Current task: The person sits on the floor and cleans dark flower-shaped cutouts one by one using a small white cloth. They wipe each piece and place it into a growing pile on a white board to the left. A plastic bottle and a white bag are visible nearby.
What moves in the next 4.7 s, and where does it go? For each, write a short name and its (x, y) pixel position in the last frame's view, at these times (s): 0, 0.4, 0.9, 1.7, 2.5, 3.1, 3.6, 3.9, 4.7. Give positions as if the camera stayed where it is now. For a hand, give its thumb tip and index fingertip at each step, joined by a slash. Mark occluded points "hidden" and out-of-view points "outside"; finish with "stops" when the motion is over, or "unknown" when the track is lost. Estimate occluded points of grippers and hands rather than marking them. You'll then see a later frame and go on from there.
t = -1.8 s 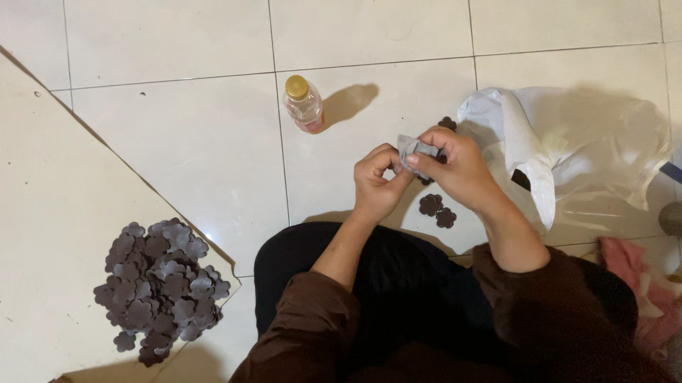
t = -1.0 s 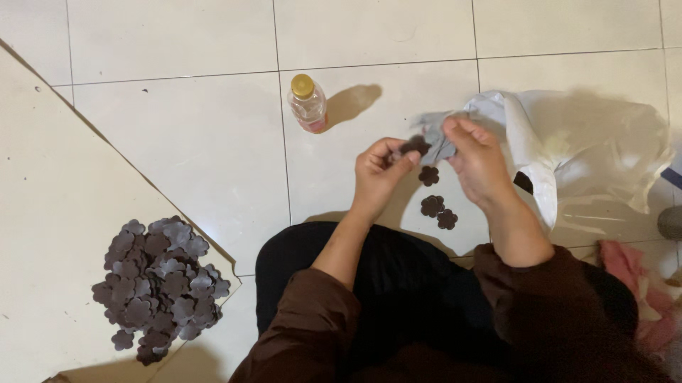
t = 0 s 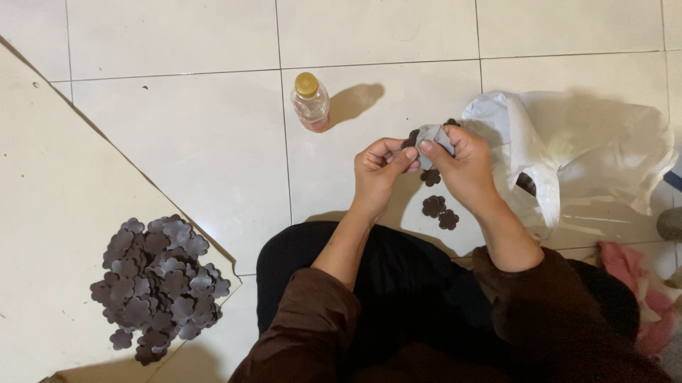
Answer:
small whitish-gray cloth: (433, 141) (452, 126) (436, 142) (434, 130) (437, 127) (437, 131) (411, 148) (419, 152) (407, 149)
dark flower-shaped cutout: (413, 140) (418, 141) (418, 144) (411, 147) (410, 138) (392, 147) (393, 168) stops
left hand: (412, 151)/(414, 148) (412, 151)/(414, 145) (415, 153)/(413, 146) (405, 147)/(405, 142) (407, 147)/(401, 137) (396, 156)/(386, 144) (417, 148)/(415, 128) (416, 155)/(419, 140) (408, 148)/(405, 144)
right hand: (424, 143)/(424, 146) (463, 118)/(447, 126) (433, 132)/(428, 147) (428, 137)/(430, 153) (427, 138)/(427, 142) (425, 143)/(437, 144) (423, 159)/(418, 147) (427, 141)/(430, 132) (419, 148)/(415, 138)

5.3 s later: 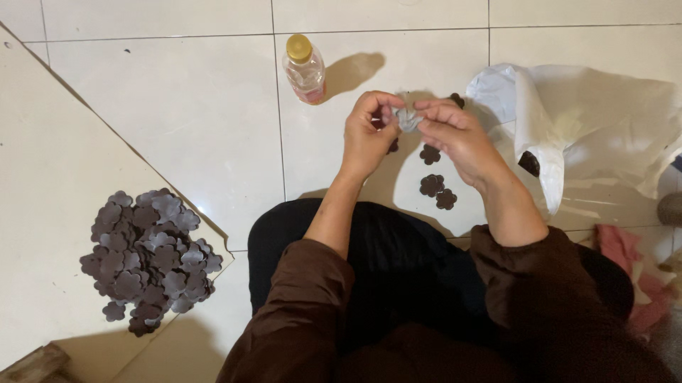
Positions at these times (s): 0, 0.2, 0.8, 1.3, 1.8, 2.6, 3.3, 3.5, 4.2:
small whitish-gray cloth: (406, 115) (410, 116) (416, 106) (404, 115) (418, 110) (424, 111) (424, 115) (425, 116) (422, 110)
left hand: (401, 122)/(399, 108) (401, 119)/(404, 107) (418, 131)/(412, 89) (400, 124)/(403, 101) (408, 117)/(407, 119) (408, 124)/(409, 114) (411, 120)/(412, 114) (412, 119)/(409, 116) (403, 119)/(412, 97)
right hand: (425, 121)/(419, 121) (425, 122)/(421, 122) (422, 129)/(416, 112) (411, 132)/(417, 122) (418, 122)/(424, 115) (423, 119)/(427, 116) (427, 115)/(433, 113) stops

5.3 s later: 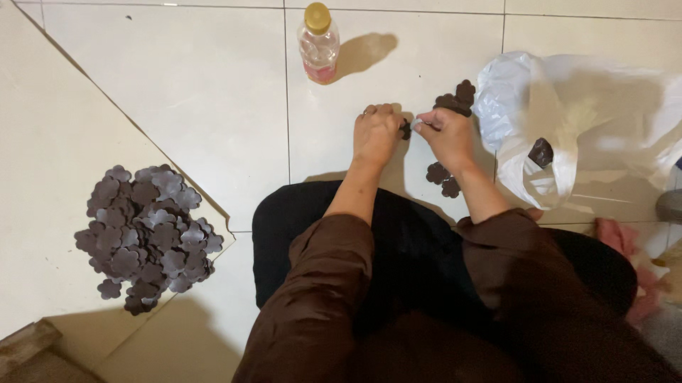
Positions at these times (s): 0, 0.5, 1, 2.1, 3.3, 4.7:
small whitish-gray cloth: (418, 126) (418, 122) (415, 131) (416, 116) (431, 111) (425, 127)
left hand: (400, 129)/(401, 125) (400, 126)/(400, 123) (400, 128)/(398, 125) (400, 130)/(399, 125) (399, 128)/(407, 123) (395, 174)/(400, 141)
right hand: (413, 123)/(418, 117) (415, 124)/(419, 120) (413, 129)/(413, 126) (413, 119)/(414, 116) (424, 110)/(429, 100) (416, 128)/(419, 120)

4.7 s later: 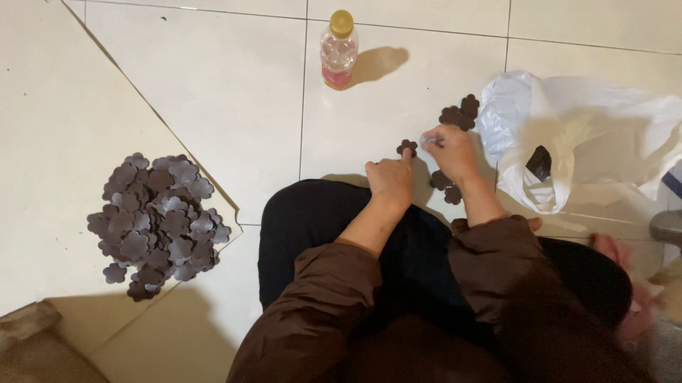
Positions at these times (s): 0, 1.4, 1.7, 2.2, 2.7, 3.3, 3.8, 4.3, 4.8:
small whitish-gray cloth: (429, 140) (419, 137) (408, 142) (411, 142) (418, 149) (413, 142) (409, 147) (407, 154) (404, 151)
left hand: (398, 185)/(404, 154) (412, 188)/(411, 155) (413, 194)/(410, 159) (414, 194)/(409, 159) (417, 193)/(410, 158) (419, 196)/(412, 162) (418, 196)/(412, 190) (419, 197)/(413, 186) (421, 199)/(416, 191)
right hand: (421, 141)/(423, 133) (413, 139)/(411, 135) (406, 143)/(404, 139) (408, 142)/(408, 139) (417, 145)/(415, 143) (408, 146)/(409, 142) (404, 150)/(404, 147) stops

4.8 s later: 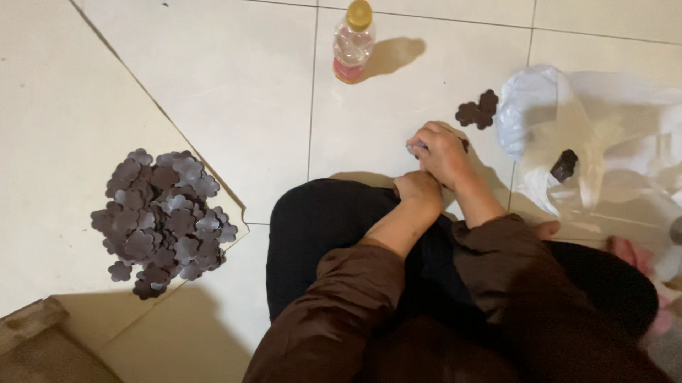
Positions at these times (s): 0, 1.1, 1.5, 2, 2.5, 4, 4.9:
small whitish-gray cloth: (415, 146) (435, 139) (431, 141) (429, 145) (426, 141) (423, 135) (416, 147)
left hand: (429, 194)/(424, 186) (427, 180)/(417, 145) (427, 186)/(418, 146) (422, 184)/(417, 145) (415, 192)/(411, 160) (419, 194)/(418, 146) (418, 199)/(419, 153)
right hand: (411, 148)/(411, 144) (433, 136)/(430, 134) (430, 137)/(427, 136) (427, 141)/(425, 139) (422, 141)/(423, 136) (417, 134)/(420, 131) (412, 151)/(411, 145)

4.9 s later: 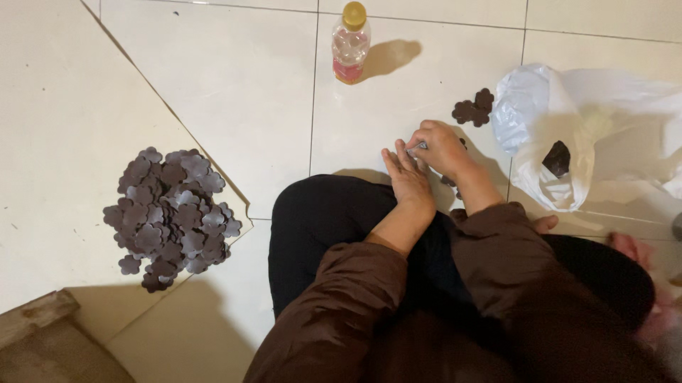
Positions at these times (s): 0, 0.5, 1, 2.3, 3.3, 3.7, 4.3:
small whitish-gray cloth: (417, 148) (414, 136) (421, 132) (432, 138) stops
left hand: (419, 200)/(420, 154) (415, 192)/(415, 153) (415, 187)/(414, 148) (415, 183)/(417, 140) (417, 188)/(418, 145) (418, 188)/(417, 146) (415, 195)/(420, 149)
right hand: (412, 152)/(411, 146) (405, 136)/(409, 130) (407, 129)/(411, 126) (425, 130)/(431, 129) (418, 132)/(421, 131) stops

